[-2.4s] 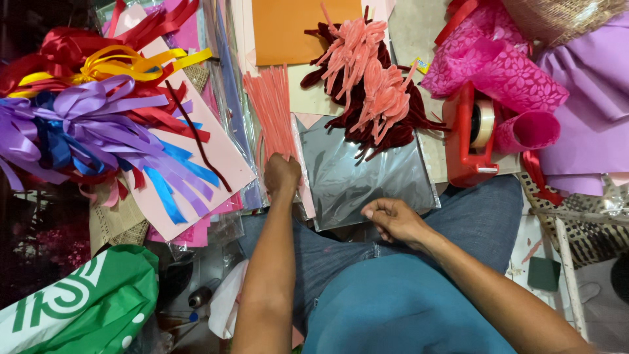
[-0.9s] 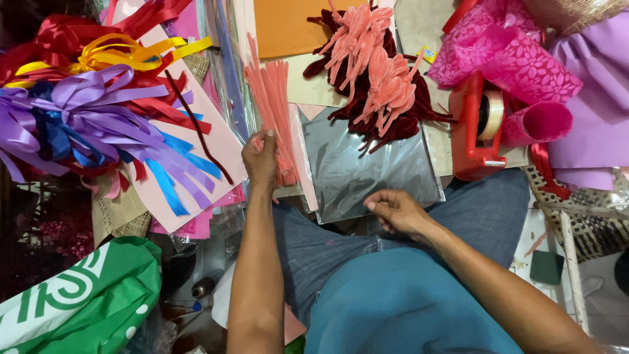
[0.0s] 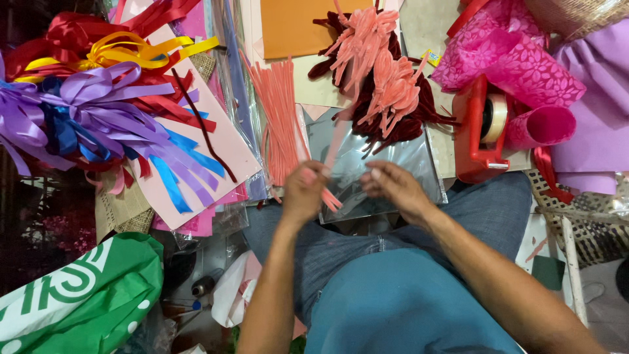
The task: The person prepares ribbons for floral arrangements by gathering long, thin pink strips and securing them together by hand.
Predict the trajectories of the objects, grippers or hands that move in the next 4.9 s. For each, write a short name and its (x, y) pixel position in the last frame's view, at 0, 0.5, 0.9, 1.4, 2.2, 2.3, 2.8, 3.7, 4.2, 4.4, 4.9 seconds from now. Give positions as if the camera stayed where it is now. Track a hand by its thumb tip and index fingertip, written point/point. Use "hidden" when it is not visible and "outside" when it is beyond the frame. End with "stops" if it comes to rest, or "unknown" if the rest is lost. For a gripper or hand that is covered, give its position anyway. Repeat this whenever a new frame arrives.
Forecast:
small bunch of pink pipe cleaners: (325, 182) (357, 194) (362, 177) (359, 181) (354, 169) (354, 166) (352, 171) (361, 186) (359, 181) (364, 183) (366, 191)
left hand: (331, 176)/(330, 171) (351, 171)/(353, 156) (367, 182)/(363, 174) (368, 185)/(365, 181) (358, 169)/(358, 164) (353, 168)/(354, 165) (355, 176)/(356, 165) (364, 192)/(359, 204) (361, 185)/(360, 194) (363, 194)/(363, 198) (363, 201)/(366, 209)
right hand: (375, 170)/(367, 164) (364, 198)/(361, 190) (367, 189)/(369, 184) (371, 189)/(372, 183) (362, 183)/(356, 182) (370, 178)/(359, 175) (366, 184)/(356, 171) (362, 186)/(364, 179) (369, 192)/(365, 175) (370, 185)/(366, 173) (372, 179)/(369, 183)

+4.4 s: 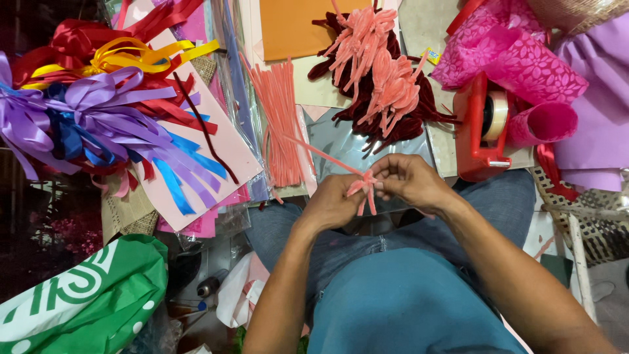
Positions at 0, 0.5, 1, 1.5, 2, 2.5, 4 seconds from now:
small bunch of pink pipe cleaners: (366, 184) (367, 192) (367, 190) (369, 188) (372, 198) (365, 182) (368, 170)
left hand: (364, 195)/(365, 199) (365, 201)/(368, 210) (372, 195)/(369, 207) (369, 197)/(367, 206) (373, 206)/(369, 220) (363, 156)/(372, 157) (351, 162)/(352, 155)
right hand: (372, 186)/(368, 174) (373, 180)/(371, 184) (370, 181)/(371, 180) (371, 182)/(369, 179) (373, 187)/(374, 187) (367, 190)/(367, 186) (381, 166)/(381, 166)

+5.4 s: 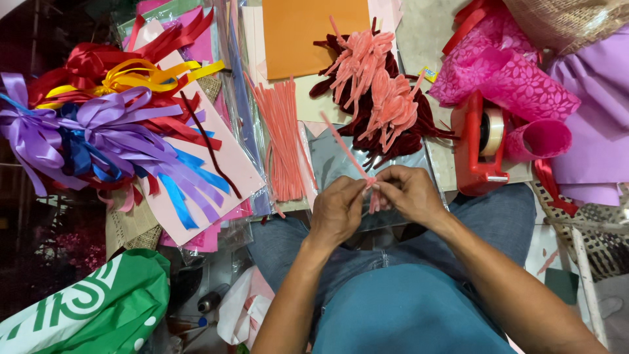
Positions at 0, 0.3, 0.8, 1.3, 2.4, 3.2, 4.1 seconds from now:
small bunch of pink pipe cleaners: (371, 184) (373, 192) (364, 196) (370, 197) (368, 196) (372, 200) (387, 202)
left hand: (365, 193)/(370, 185) (368, 199)/(374, 192) (363, 189)/(368, 195) (372, 196)/(375, 195) (368, 193)/(370, 192) (370, 204)/(373, 200) (387, 205)/(387, 203)
right hand: (375, 185)/(371, 181) (374, 188)/(369, 185) (375, 198)/(370, 188) (374, 196)/(372, 189) (374, 196)/(373, 190) (400, 154)/(399, 147) (413, 137)/(406, 128)

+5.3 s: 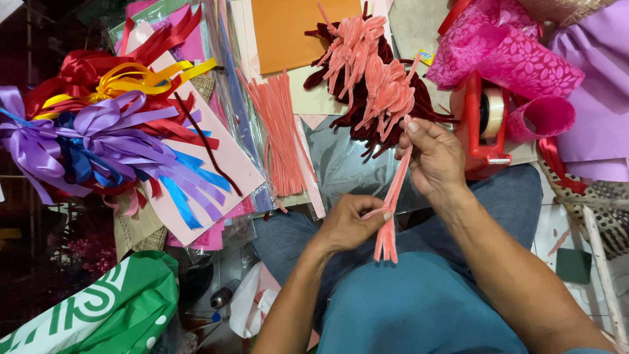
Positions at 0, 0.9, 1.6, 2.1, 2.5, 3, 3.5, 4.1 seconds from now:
small bunch of pink pipe cleaners: (391, 200) (380, 186) (379, 179) (388, 175) (384, 174) (381, 178) (385, 179) (385, 182)
left hand: (390, 212)/(393, 210) (386, 187)/(389, 189) (379, 188)/(384, 190) (377, 196)/(382, 198) (373, 204)/(374, 210) (372, 195)/(374, 195) (378, 196)/(378, 196) (386, 201)/(375, 196)
right hand: (409, 122)/(406, 120) (381, 155)/(380, 156) (374, 160)/(368, 161) (382, 158)/(378, 159) (381, 162)/(375, 164) stops

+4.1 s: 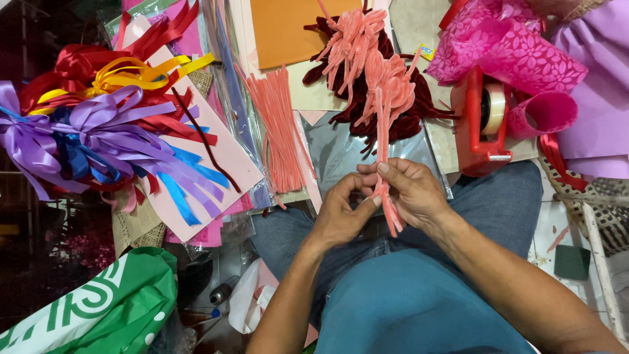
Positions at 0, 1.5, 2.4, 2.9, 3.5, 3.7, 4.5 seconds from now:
small bunch of pink pipe cleaners: (383, 179) (388, 169) (388, 171) (389, 168) (393, 169) (384, 179) (388, 179)
left hand: (385, 199)/(373, 193) (375, 190)/(379, 187) (381, 190)/(376, 177) (382, 190)/(385, 202) (383, 197)/(386, 212) (374, 190)/(376, 209) (383, 199)/(385, 204)
right hand: (379, 162)/(371, 165) (385, 158)/(379, 157) (388, 158)/(381, 156) (387, 163)/(380, 161) (392, 165)/(384, 165) (382, 166)/(376, 166) (382, 169)/(377, 168)

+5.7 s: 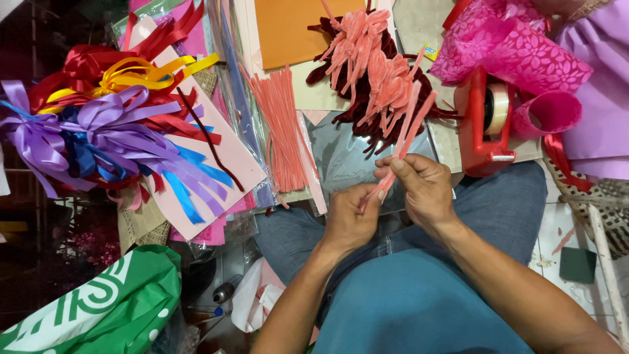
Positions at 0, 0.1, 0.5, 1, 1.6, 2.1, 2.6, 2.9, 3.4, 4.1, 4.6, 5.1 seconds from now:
small bunch of pink pipe cleaners: (392, 169) (386, 166) (374, 169) (369, 181) (364, 188) (372, 185) (377, 193) (369, 196) (375, 182) (354, 189) (376, 187) (384, 196)
left hand: (382, 192)/(385, 193) (374, 190)/(380, 189) (365, 183)/(369, 185) (366, 185)/(371, 188) (372, 199)/(376, 197) (373, 193)/(376, 194) (373, 186)/(377, 188) (369, 192)/(376, 197) (372, 191)/(377, 195) (353, 199)/(361, 208) (373, 204)/(379, 203) (381, 210)/(387, 215)
right hand: (393, 159)/(386, 157) (382, 162)/(380, 158) (372, 185)/(370, 179) (373, 186)/(370, 188) (369, 190)/(374, 188) (380, 189)/(379, 180) (375, 189)/(385, 196) (372, 189)/(371, 188) (375, 185)/(375, 185) (469, 80)/(465, 85) (383, 156)/(375, 165) (411, 120)/(398, 129)

